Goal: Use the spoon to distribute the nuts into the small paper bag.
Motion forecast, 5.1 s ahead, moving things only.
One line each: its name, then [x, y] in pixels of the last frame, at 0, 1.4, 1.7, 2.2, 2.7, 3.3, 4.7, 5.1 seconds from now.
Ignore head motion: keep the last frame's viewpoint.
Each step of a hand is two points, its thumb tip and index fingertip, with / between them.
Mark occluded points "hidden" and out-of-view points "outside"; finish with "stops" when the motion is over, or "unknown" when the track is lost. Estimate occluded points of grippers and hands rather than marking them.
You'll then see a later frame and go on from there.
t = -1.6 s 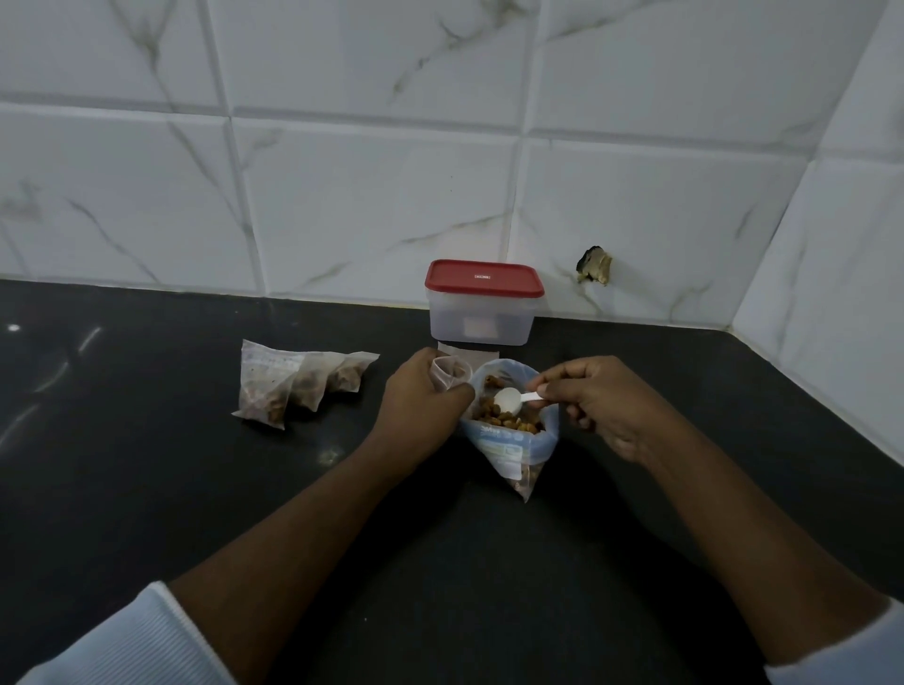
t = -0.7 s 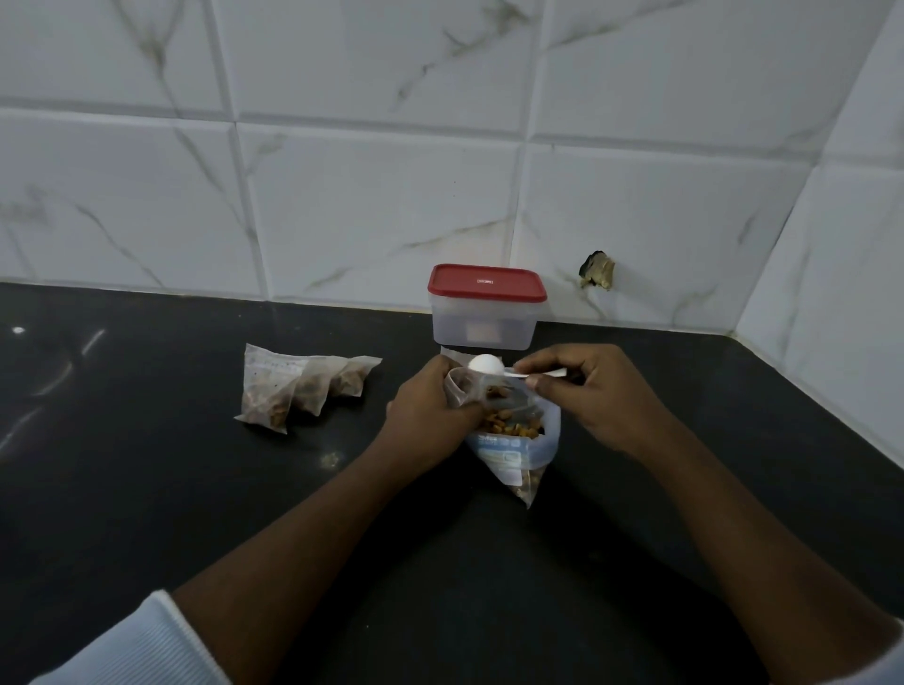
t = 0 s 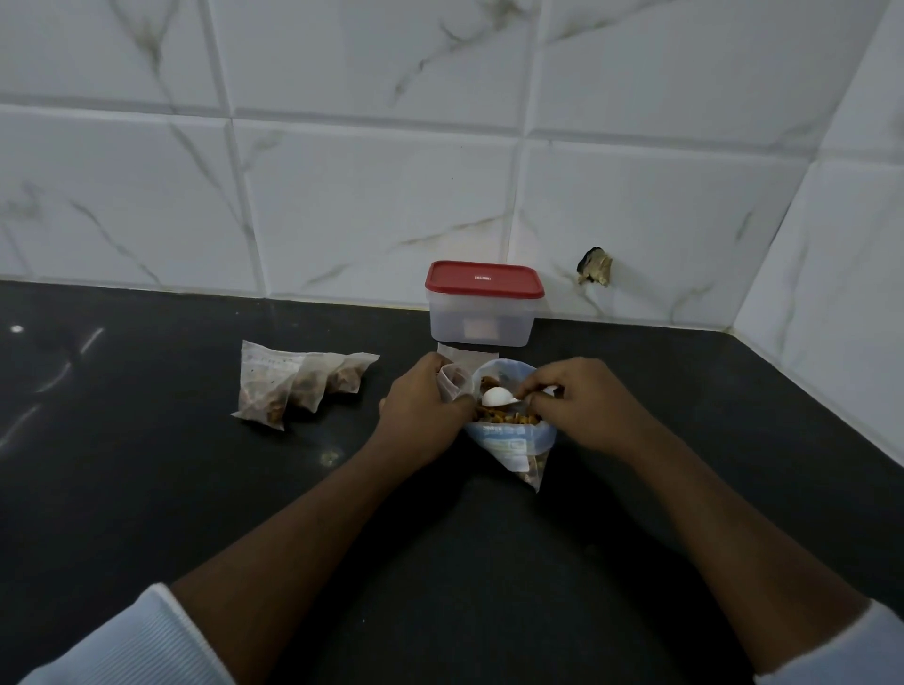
small white plastic spoon: [508, 397] [512, 402] [522, 400] [520, 367] [479, 385] [502, 400] [518, 404] [520, 364]
right hand: [534, 396]/[512, 395] [534, 389]/[518, 392] [539, 394]/[528, 395] [546, 366]/[533, 364] [508, 395]/[488, 381] [529, 398]/[507, 402] [543, 395]/[528, 397] [550, 368]/[535, 363]

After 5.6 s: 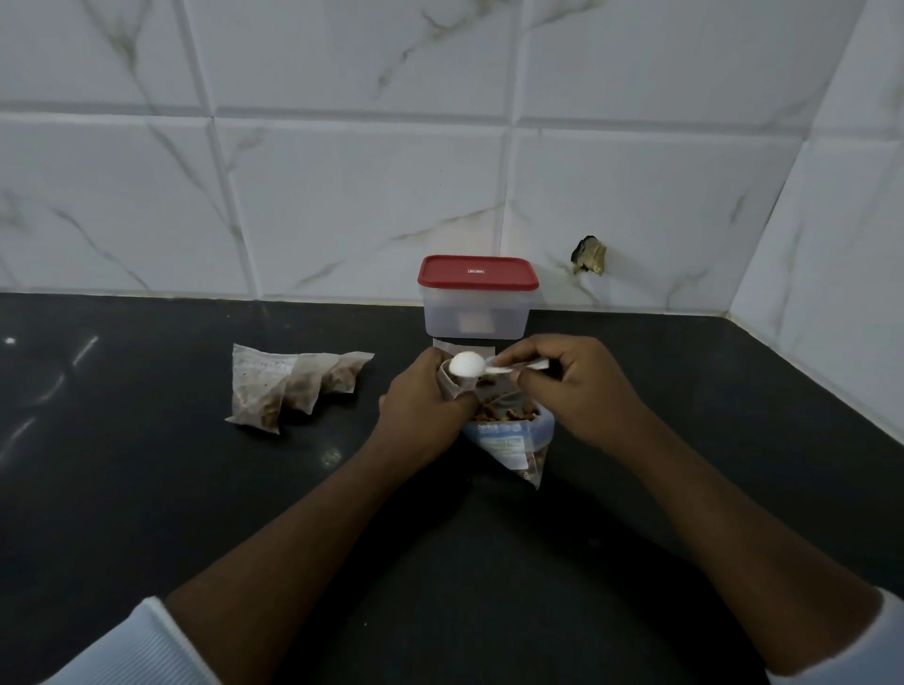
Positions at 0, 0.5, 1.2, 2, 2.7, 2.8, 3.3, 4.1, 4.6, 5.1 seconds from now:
small white plastic spoon: [486, 369] [534, 392] [525, 393] [517, 403] [505, 405] [516, 406] [520, 402] [535, 407] [526, 409] [524, 360]
right hand: [522, 370]/[500, 360] [547, 377]/[536, 388] [541, 375]/[525, 384] [535, 381]/[519, 392] [528, 391]/[510, 395] [538, 388]/[522, 395] [541, 392]/[527, 392] [550, 392]/[532, 397] [548, 391]/[535, 395] [552, 359]/[540, 354]

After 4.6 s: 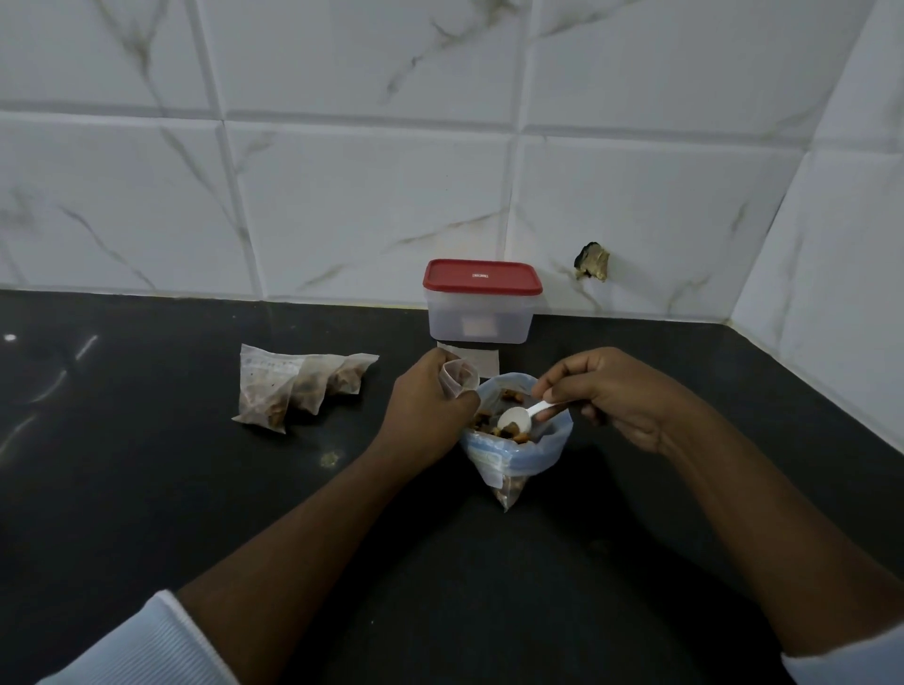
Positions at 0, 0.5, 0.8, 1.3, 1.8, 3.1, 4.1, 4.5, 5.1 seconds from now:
small white plastic spoon: [530, 412] [529, 364] [484, 385] [530, 390] [531, 407] [558, 395] [543, 401] [539, 402] [529, 370]
right hand: [552, 395]/[539, 399] [556, 363]/[544, 358] [518, 389]/[499, 381] [559, 386]/[534, 381] [557, 401]/[533, 403] [573, 382]/[550, 389] [564, 392]/[548, 393] [559, 395]/[544, 397] [556, 370]/[540, 367]

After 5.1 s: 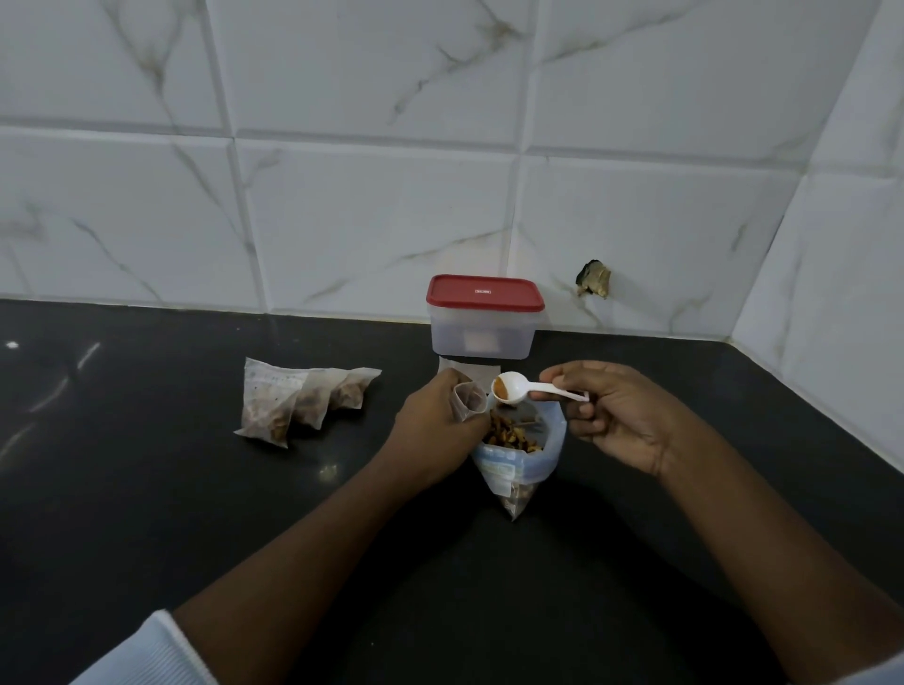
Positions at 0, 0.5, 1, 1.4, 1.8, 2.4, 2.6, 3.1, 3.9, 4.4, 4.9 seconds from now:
small white plastic spoon: [531, 387] [499, 387] [530, 419] [529, 429] [533, 388] [489, 405] [505, 377] [512, 413] [546, 416] [531, 426] [537, 393]
right hand: [558, 388]/[542, 384] [532, 388]/[515, 382] [548, 402]/[533, 405] [548, 418]/[538, 420] [561, 386]/[549, 381] [518, 410]/[504, 393] [537, 386]/[525, 369] [535, 411]/[513, 412] [557, 407]/[537, 409] [552, 406]/[538, 410] [564, 388]/[551, 385]

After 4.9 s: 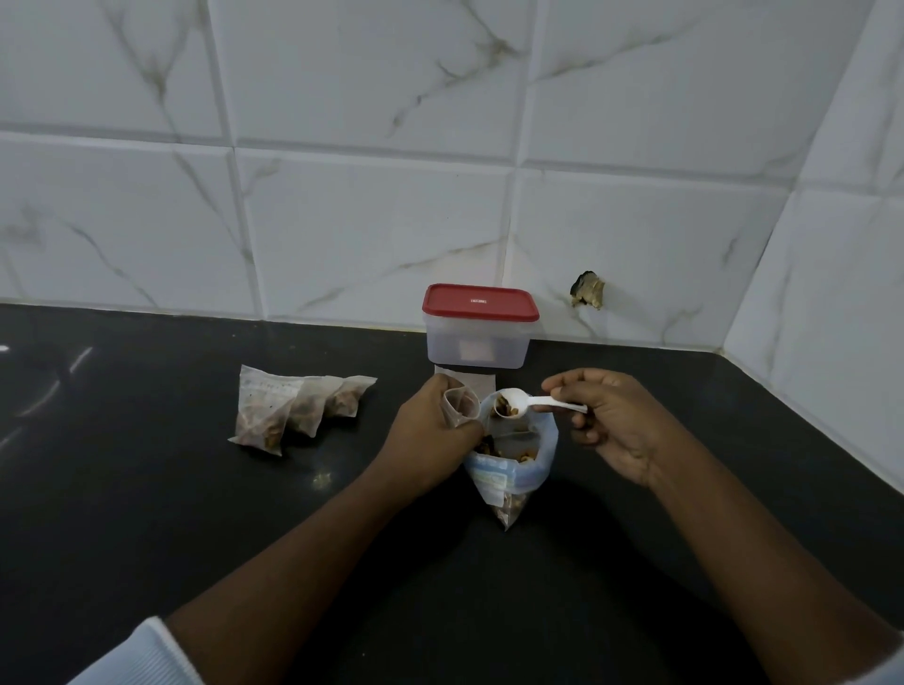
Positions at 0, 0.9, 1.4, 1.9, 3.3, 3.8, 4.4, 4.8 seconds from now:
small white plastic spoon: [531, 403] [534, 386] [518, 375] [502, 390] [509, 387] [493, 390] [502, 390] [492, 395]
blue and clear plastic bag of nuts: [510, 460] [510, 460] [506, 439] stops
left hand: [482, 421]/[473, 397] [471, 423]/[470, 395] [465, 411]/[466, 385] stops
right hand: [558, 398]/[545, 395] [561, 379]/[543, 377] [541, 391]/[519, 380] [527, 399]/[506, 395] [530, 385]/[511, 386] [520, 396]/[497, 392] [518, 380]/[504, 389] [513, 393]/[495, 394]

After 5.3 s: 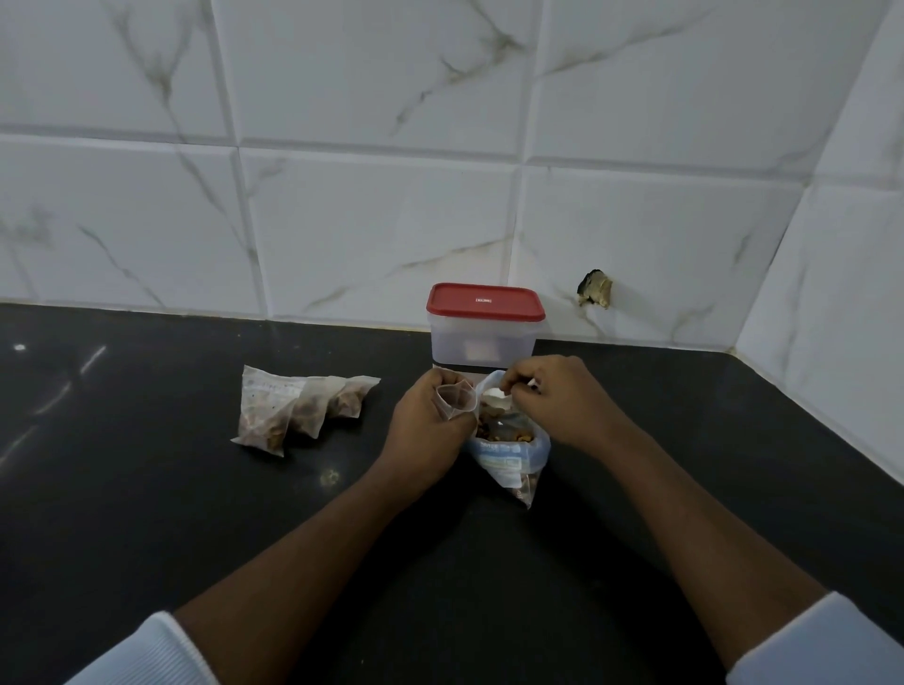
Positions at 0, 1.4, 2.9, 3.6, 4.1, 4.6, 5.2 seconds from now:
small white plastic spoon: [501, 394] [526, 411] [512, 415] [520, 413] [514, 380] [468, 405] [516, 408]
left hand: [472, 411]/[471, 389] [475, 411]/[472, 386] [469, 413]/[469, 392] [473, 411]/[470, 388] [470, 413]/[471, 387] [477, 420]/[469, 395] [480, 390]/[464, 386]
right hand: [519, 385]/[500, 388] [548, 406]/[536, 402] [529, 410]/[512, 410] [540, 409]/[527, 410] [538, 385]/[522, 381] [505, 414]/[477, 398] [536, 401]/[531, 402]

